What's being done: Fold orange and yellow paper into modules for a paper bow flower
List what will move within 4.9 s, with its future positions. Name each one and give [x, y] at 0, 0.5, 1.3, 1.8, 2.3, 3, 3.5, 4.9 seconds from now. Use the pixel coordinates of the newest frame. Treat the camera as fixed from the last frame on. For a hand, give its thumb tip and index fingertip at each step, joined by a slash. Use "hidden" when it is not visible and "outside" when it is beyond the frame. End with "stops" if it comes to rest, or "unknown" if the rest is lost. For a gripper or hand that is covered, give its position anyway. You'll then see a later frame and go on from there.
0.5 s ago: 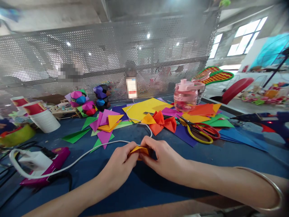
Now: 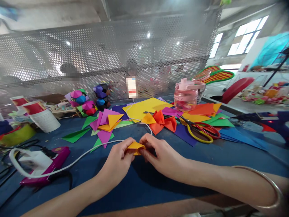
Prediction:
folded yellow-orange paper module: [136, 148] [140, 144] [141, 142] [141, 138] [136, 147] [138, 137] [153, 113] [151, 119]
left hand: [134, 149]/[137, 154] [137, 146]/[134, 156] [134, 147]/[135, 156] [136, 143]/[132, 157] [140, 146]/[140, 153] [133, 139]/[127, 153] [136, 141]/[128, 159] [116, 116]/[113, 112]
right hand: [142, 150]/[142, 150] [144, 147]/[143, 144] [146, 145]/[142, 140] [145, 141]/[142, 138] [144, 155]/[135, 141] [145, 145]/[139, 138] [154, 118]/[153, 111] [149, 138]/[142, 132]

